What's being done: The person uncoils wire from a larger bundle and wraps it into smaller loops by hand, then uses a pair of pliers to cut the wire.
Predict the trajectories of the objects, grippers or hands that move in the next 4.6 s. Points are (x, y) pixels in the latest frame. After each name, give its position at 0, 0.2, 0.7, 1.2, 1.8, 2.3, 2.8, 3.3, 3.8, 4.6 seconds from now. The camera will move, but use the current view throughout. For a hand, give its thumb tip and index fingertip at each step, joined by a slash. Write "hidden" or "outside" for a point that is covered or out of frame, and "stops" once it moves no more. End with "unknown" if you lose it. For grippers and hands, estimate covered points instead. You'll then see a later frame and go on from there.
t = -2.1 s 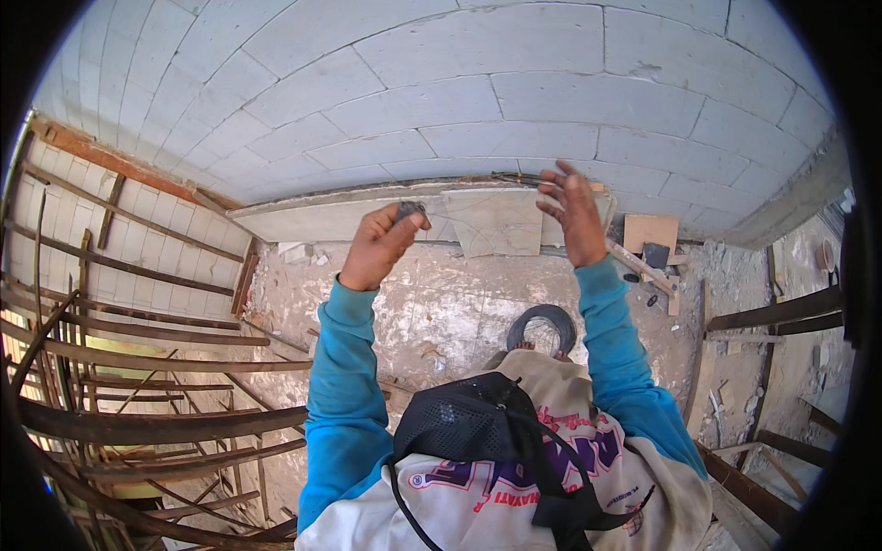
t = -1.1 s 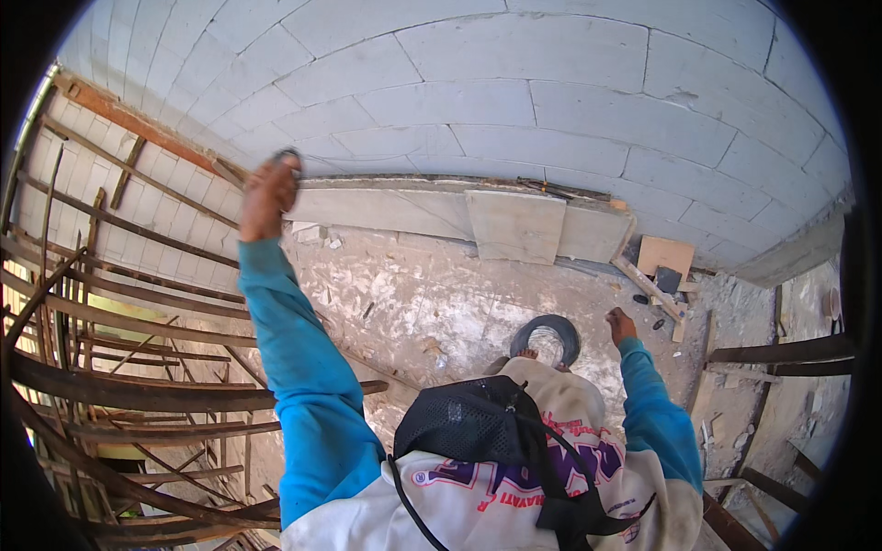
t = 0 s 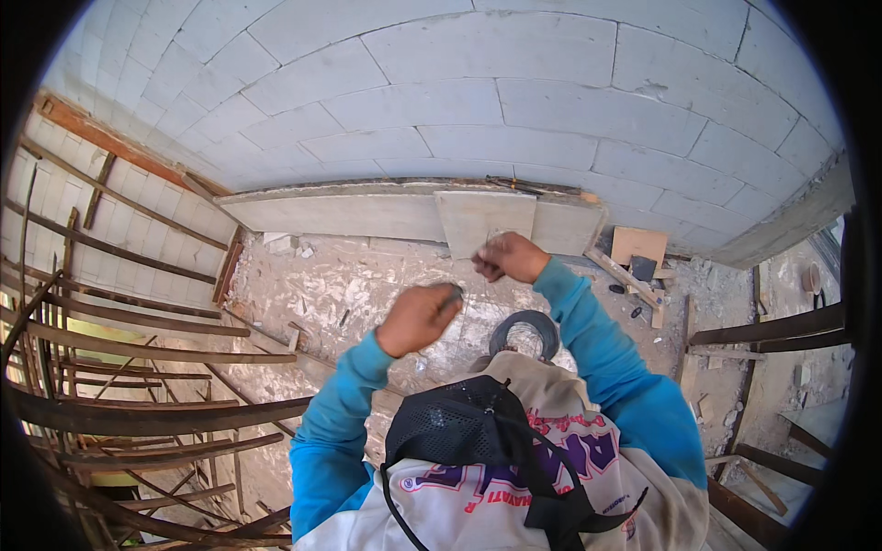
small hand-wound wire coil: (452, 295) (449, 298) (488, 285) (391, 238) (320, 199) (286, 217) (362, 221) (439, 275) (415, 228) (483, 302)
left hand: (459, 304)/(456, 299) (451, 305)/(445, 305) (495, 289)/(491, 286) (401, 239)/(397, 239) (335, 196)/(341, 204) (296, 212)/(303, 215) (373, 225)/(367, 221) (441, 279)/(445, 294) (419, 228)/(417, 213) (482, 302)/(485, 299)
right hand: (480, 251)/(477, 261) (508, 285)/(517, 282) (501, 254)/(505, 256) (565, 200)/(563, 203) (509, 265)/(492, 262) (524, 262)/(521, 254) (536, 247)/(541, 212) (489, 226)/(484, 228) (466, 296)/(464, 288) (499, 305)/(504, 297)

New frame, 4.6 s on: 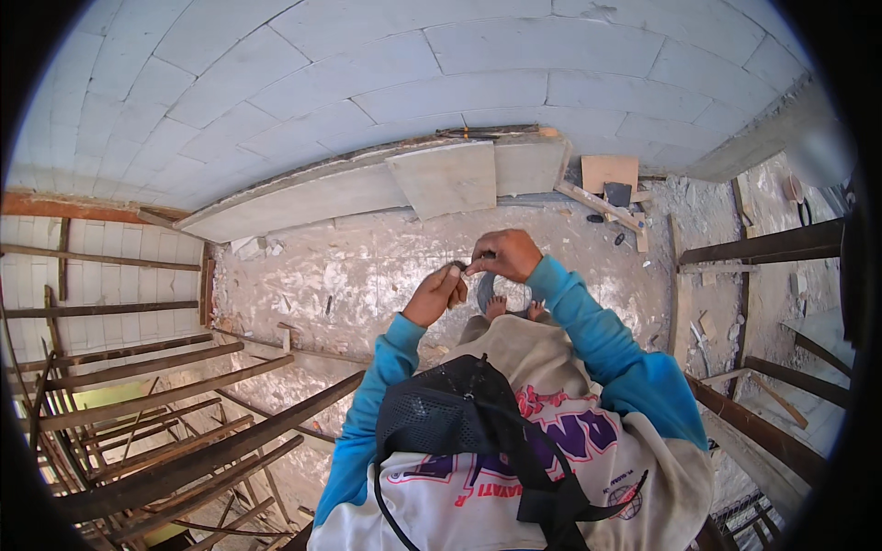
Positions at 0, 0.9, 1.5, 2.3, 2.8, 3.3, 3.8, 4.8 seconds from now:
small hand-wound wire coil: (458, 269) (477, 219) (436, 275) (450, 313) (440, 319) (434, 338) (437, 346) (430, 318)
left hand: (455, 270)/(459, 265) (486, 225)/(480, 221) (413, 260)/(434, 260) (458, 299)/(455, 315) (445, 316)/(442, 332) (436, 332)/(434, 348) (439, 332)/(443, 352) (419, 296)/(424, 320)
right hand: (475, 269)/(479, 259) (487, 250)/(489, 244) (471, 300)/(471, 301) (458, 319)/(458, 315) (447, 335)/(448, 333) (444, 350)/(444, 348) (447, 334)/(452, 329) (442, 298)/(447, 286)

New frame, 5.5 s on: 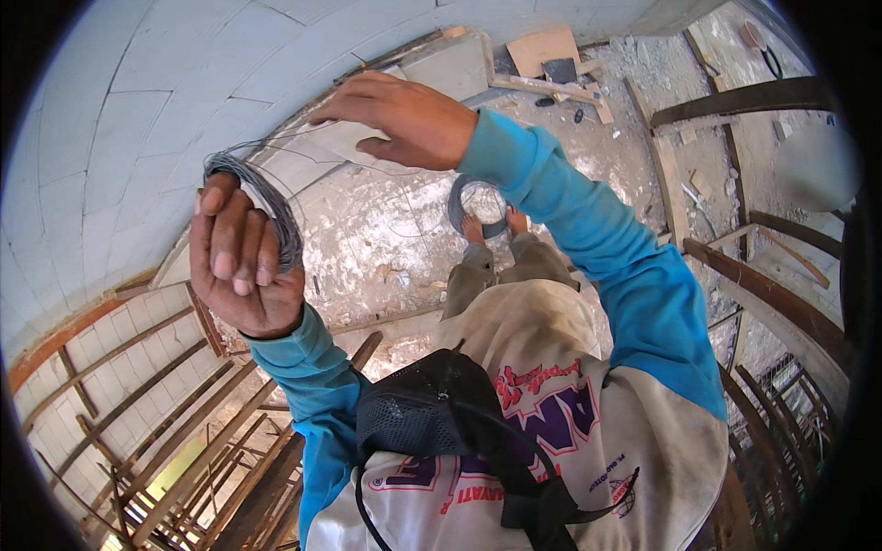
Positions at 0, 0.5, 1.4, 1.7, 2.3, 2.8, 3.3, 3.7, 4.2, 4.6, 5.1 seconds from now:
small hand-wound wire coil: (259, 207) (165, 234) (76, 244) (67, 242) hidden (34, 300) (30, 294) (39, 336) (67, 384) (124, 286) (340, 248)
left hand: (204, 196)/(208, 202) (119, 234)/(118, 236) (33, 257)/(26, 264) (31, 249)/(25, 255) unknown
right hand: (363, 140)/(326, 120) (423, 88)/(392, 58) (400, 149)/(387, 146) (521, 166)/(515, 152) (443, 260)/(441, 245) (461, 193)/(449, 189) (428, 241)/(438, 235) (401, 218)/(405, 215) (118, 168)/(105, 89) (205, 260)/(195, 247) (344, 223)/(340, 222)

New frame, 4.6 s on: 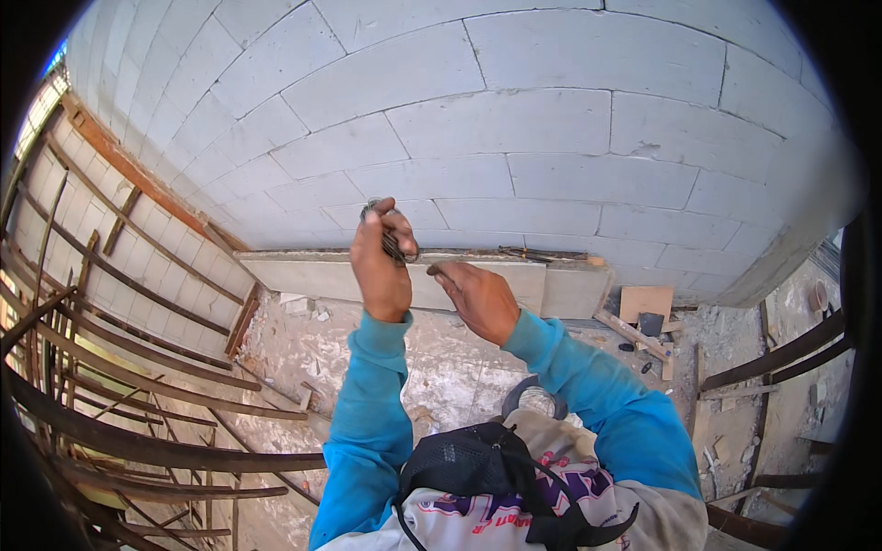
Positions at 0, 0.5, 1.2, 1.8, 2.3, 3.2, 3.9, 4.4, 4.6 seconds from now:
small hand-wound wire coil: (386, 234) (494, 342) (512, 367) (506, 399) (500, 378) (540, 390) (537, 394) (524, 384) (518, 392)
left hand: (372, 214)/(392, 204) (492, 346)/(509, 353) (515, 369)/(519, 380) (512, 408)/(510, 413) (500, 364)/(505, 378) (542, 384)/(539, 395) (541, 382)/(552, 387) (529, 344)/(526, 363) (520, 335)/(515, 352)
right hand: (443, 279)/(439, 267) (504, 331)/(500, 329) (521, 365)/(523, 358) (508, 406)/(509, 406) (495, 359)/(496, 348) (529, 398)/(548, 379) (522, 400)/(531, 389) (513, 396)/(522, 383) (503, 400)/(514, 394)

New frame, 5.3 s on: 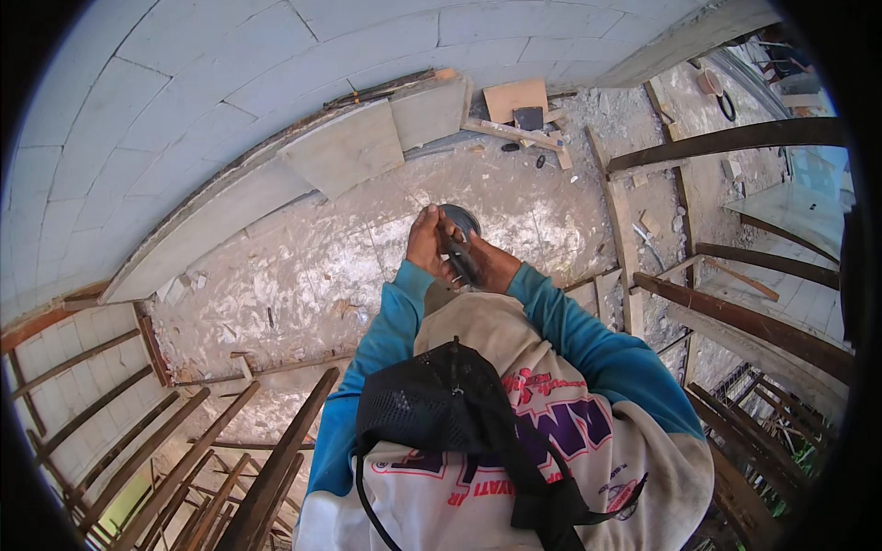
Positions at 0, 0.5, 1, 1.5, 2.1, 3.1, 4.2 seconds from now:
small hand-wound wire coil: (456, 253) (464, 254) (457, 259) (430, 274) (411, 284) (445, 284) (436, 301)
left hand: (437, 206)/(445, 216) (450, 207)/(456, 217) (448, 217)/(459, 218) (434, 277)/(438, 282) (422, 298)/(411, 296) (443, 304)/(439, 287) (446, 317)/(450, 305)
right hand: (473, 232)/(447, 251) (455, 239)/(457, 262) (445, 248)/(448, 261) (446, 244)/(452, 248) (461, 287)/(453, 282) (444, 274)/(445, 278) (429, 290)/(429, 288)

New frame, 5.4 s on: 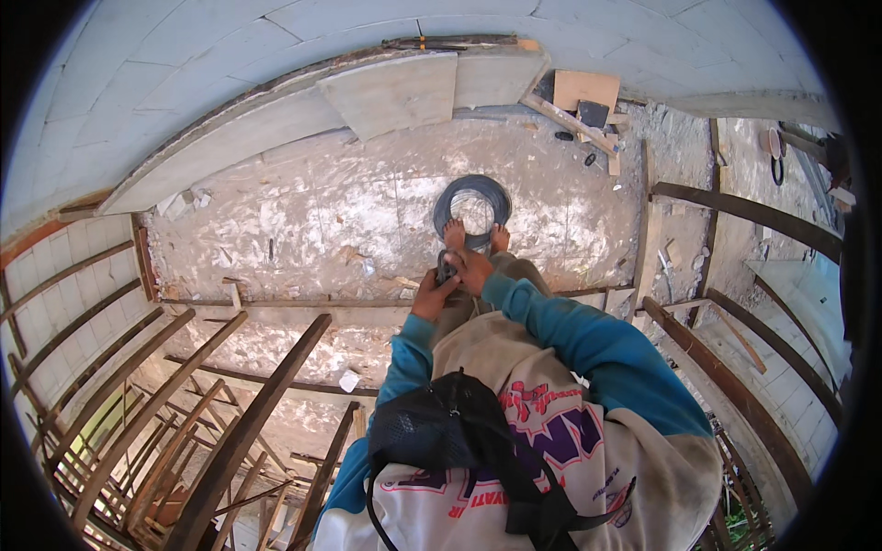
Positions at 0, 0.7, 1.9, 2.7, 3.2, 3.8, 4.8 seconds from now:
small hand-wound wire coil: (446, 269) (411, 293) (413, 286) (412, 290) (398, 287) (407, 291) (407, 291)
pliers with orange band: (419, 44) hidden (452, 256) (453, 268) (436, 267) (436, 259) (443, 277)
left hand: (456, 276)/(452, 274) (422, 287)/(420, 288) (409, 274)/(417, 279) (410, 278)/(418, 279) (395, 275)/(402, 273) (406, 279)/(409, 273) (402, 280)/(410, 274)
right hand: (450, 256)/(452, 258) (444, 54)/(445, 32) (481, 269)/(470, 257) (479, 279)/(462, 266) (464, 282)/(444, 255) (460, 279)/(437, 257) (470, 286)/(453, 269)

